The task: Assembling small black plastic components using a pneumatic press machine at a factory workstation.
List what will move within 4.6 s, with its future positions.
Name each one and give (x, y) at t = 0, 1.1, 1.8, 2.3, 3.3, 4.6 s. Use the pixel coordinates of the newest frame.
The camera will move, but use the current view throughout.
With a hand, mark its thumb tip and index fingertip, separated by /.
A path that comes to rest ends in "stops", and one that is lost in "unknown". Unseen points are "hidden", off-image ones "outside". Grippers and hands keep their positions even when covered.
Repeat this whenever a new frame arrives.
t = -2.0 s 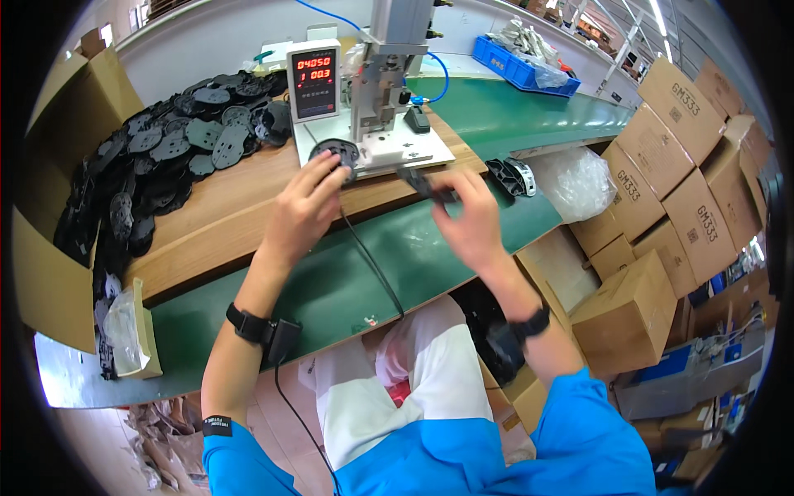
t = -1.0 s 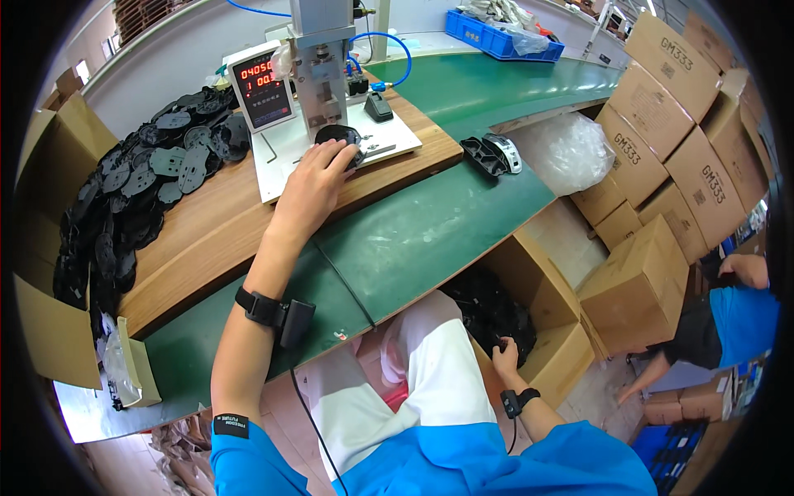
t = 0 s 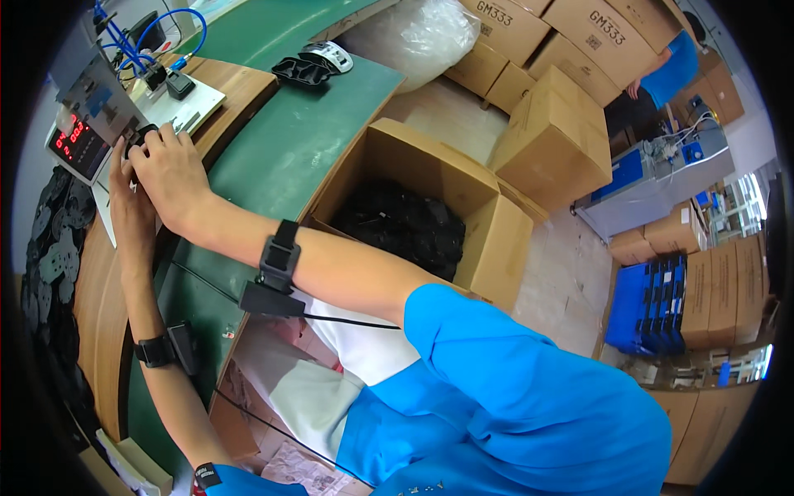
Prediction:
black oval plastic plate: (143, 138) (142, 158) (153, 146) (271, 189) hidden hidden
black oval plastic plate: hidden (75, 262) (77, 255) (82, 282) (101, 313) (150, 144)
left hand: (151, 174)/(122, 139) (99, 273)/(81, 267) (97, 266)/(91, 269) (95, 281)/(89, 263) (99, 269)/(98, 266) (102, 271)/(96, 272)
right hand: (149, 177)/(144, 157) (168, 149)/(153, 153) (180, 145)/(159, 144) (286, 204)/(278, 185) (167, 336)/(125, 324) (167, 151)/(152, 151)

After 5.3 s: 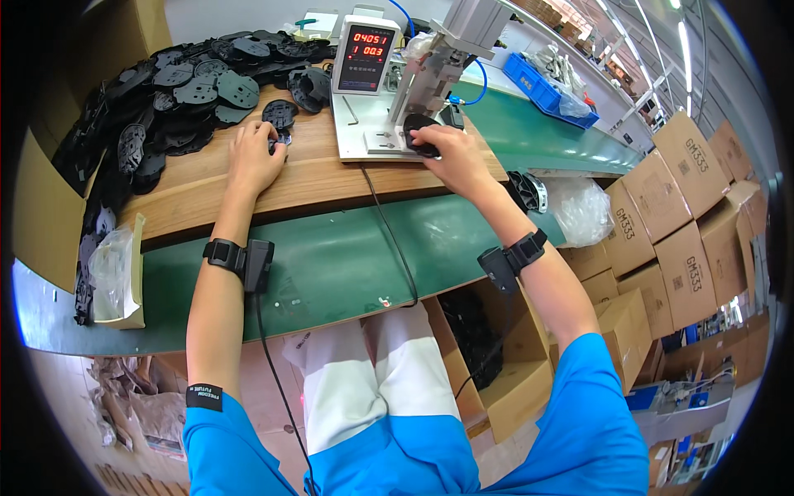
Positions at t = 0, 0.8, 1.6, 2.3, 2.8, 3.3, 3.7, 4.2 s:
black oval plastic plate: (421, 134) (428, 136) (418, 135) (421, 137) (421, 137) (430, 135) (437, 134) (509, 361)
black oval plastic plate: (279, 142) (279, 141) (284, 145) (308, 140) (304, 140) (304, 136) (317, 134) (408, 141)

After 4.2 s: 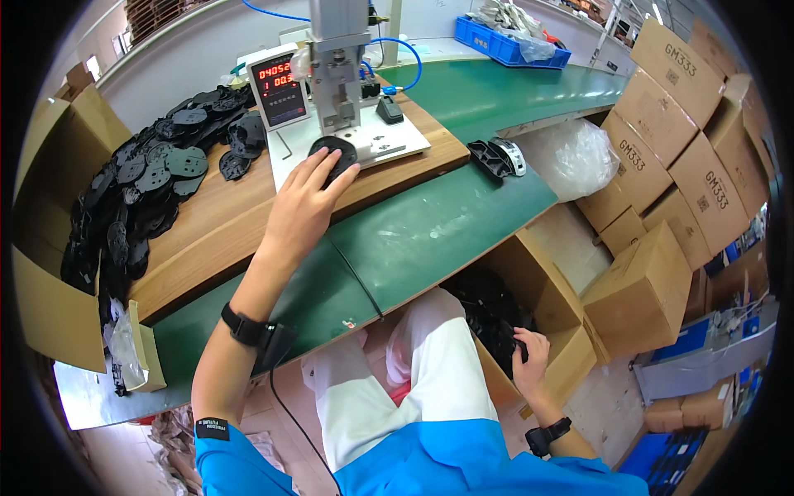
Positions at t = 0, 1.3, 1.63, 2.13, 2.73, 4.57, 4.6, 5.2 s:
black oval plastic plate: (333, 157) (353, 143) (357, 144) (357, 149) (353, 145) (522, 353) (520, 354) (507, 357)
black oval plastic plate: (233, 165) (233, 165) (233, 165) (233, 165) (246, 189) (358, 145) (355, 144) (352, 141)
left hand: (324, 189)/(351, 163) (353, 167)/(359, 144) (357, 166)/(356, 123) (347, 178)/(343, 124) (253, 212)/(241, 199) (347, 182)/(365, 156) (349, 177)/(364, 152) (353, 165)/(362, 143)
right hand: (518, 350)/(516, 339) (480, 333)/(474, 327) (393, 202)/(381, 167) (369, 156)/(364, 150) (378, 164)/(364, 150) (516, 355)/(518, 346) (514, 356)/(516, 347) (501, 358)/(508, 349)

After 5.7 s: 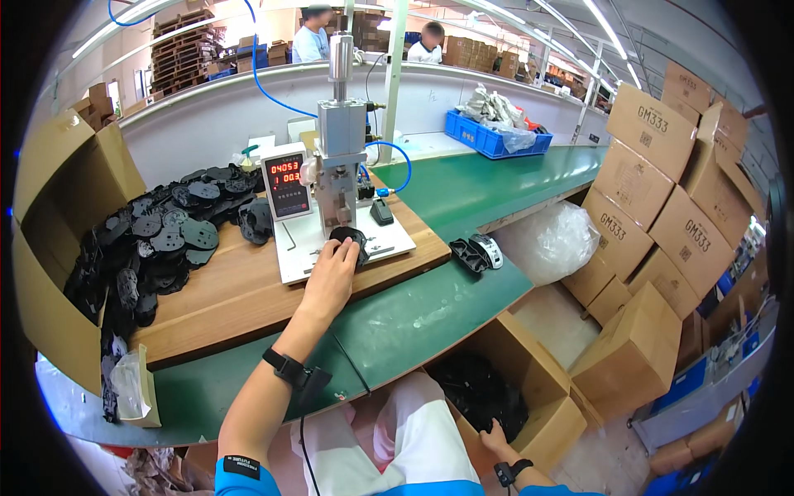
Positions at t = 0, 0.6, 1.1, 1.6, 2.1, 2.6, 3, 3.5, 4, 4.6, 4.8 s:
black oval plastic plate: hidden hidden hidden (250, 234) (252, 270) (256, 280) (263, 283) (263, 284) (265, 275) (272, 280) (276, 290)
left hand: (344, 268)/(353, 245) (337, 265)/(353, 230) (336, 270)/(342, 228) (260, 266)/(247, 245) (245, 290)/(225, 275) (233, 298)/(219, 268) (251, 297)/(246, 268) (265, 297)/(252, 273) (258, 285)/(260, 266) (273, 310)/(288, 277) (273, 313)/(284, 277)
right hand: (479, 431)/(493, 416) (401, 338)/(392, 317) (358, 258)/(351, 248) (356, 263)/(348, 255) (362, 262)/(353, 251) stops

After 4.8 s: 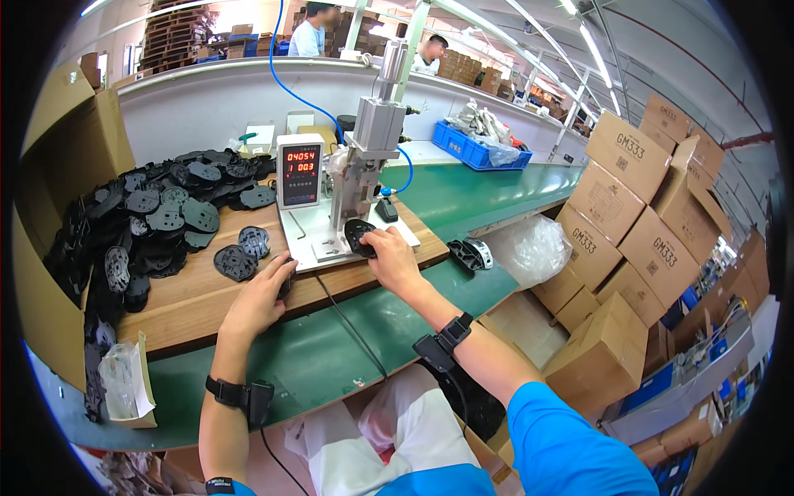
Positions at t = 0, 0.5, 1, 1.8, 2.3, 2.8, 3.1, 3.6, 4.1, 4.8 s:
black oval plastic plate: (361, 238) (426, 299) (499, 430) (482, 419) hidden hidden hidden hidden hidden hidden
black oval plastic plate: (285, 278) (284, 260) (362, 243) stops
black oval plastic plate: (234, 262) (234, 262) (234, 262) (234, 262) (234, 262) (234, 262) (234, 262) (234, 262) (233, 268) (221, 273)
left hand: (280, 302)/(296, 265) (277, 274)/(280, 252) (347, 268)/(373, 249) (352, 260)/(367, 240) (355, 262)/(368, 233) (357, 264)/(361, 229) (361, 263)/(366, 226) (269, 255)/(253, 219) (239, 283)/(227, 265) (239, 275)/(223, 256)
right hand: (375, 255)/(366, 242) (435, 313)/(434, 294) (495, 432)/(499, 423) (479, 424)/(483, 413) (469, 387)/(468, 374) (381, 287)/(376, 257) (372, 259)/(369, 241) stops

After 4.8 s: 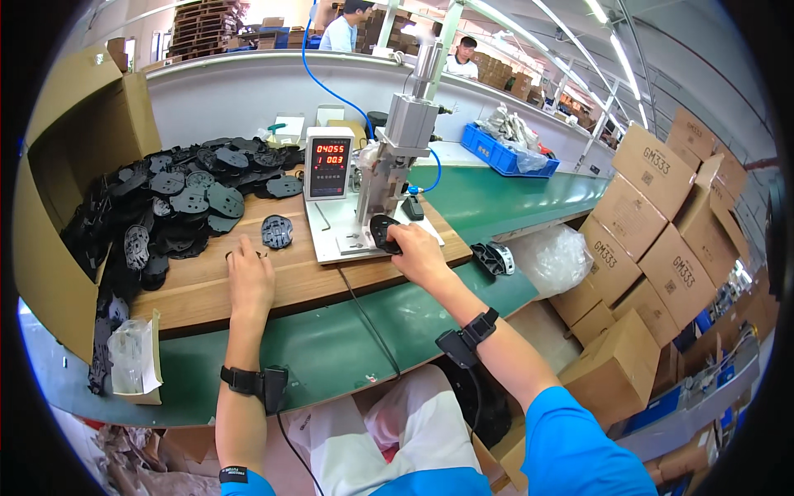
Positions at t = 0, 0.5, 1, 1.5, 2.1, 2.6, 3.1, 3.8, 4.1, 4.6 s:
black oval plastic plate: (386, 234) (445, 311) (512, 428) (498, 424) hidden hidden hidden hidden hidden hidden
black oval plastic plate: (244, 257) (288, 233) (393, 227) (390, 230) (389, 233) (396, 229) (390, 234) (388, 231) (384, 232) (414, 245)
black oval plastic plate: (277, 232) (277, 232) (277, 232) (277, 232) (277, 232) (277, 232) (277, 232) (281, 254) (290, 272) (321, 256)
left hand: (262, 260)/(248, 240) (283, 260)/(295, 238) (380, 248)/(395, 235) (380, 249)/(392, 234) (373, 255)/(384, 224) (383, 257)/(395, 215) (365, 256)/(372, 215) (299, 283)/(284, 265) (307, 306)/(307, 271) (320, 277)/(330, 253)
right hand: (400, 252)/(394, 241) (458, 322)/(459, 311) (509, 427)/(512, 423) (495, 425)/(498, 419) (468, 369)/(465, 361) (393, 260)/(391, 239) (398, 245)/(391, 239) (401, 252)/(392, 240) (400, 252)/(391, 240) (435, 269)/(425, 257)

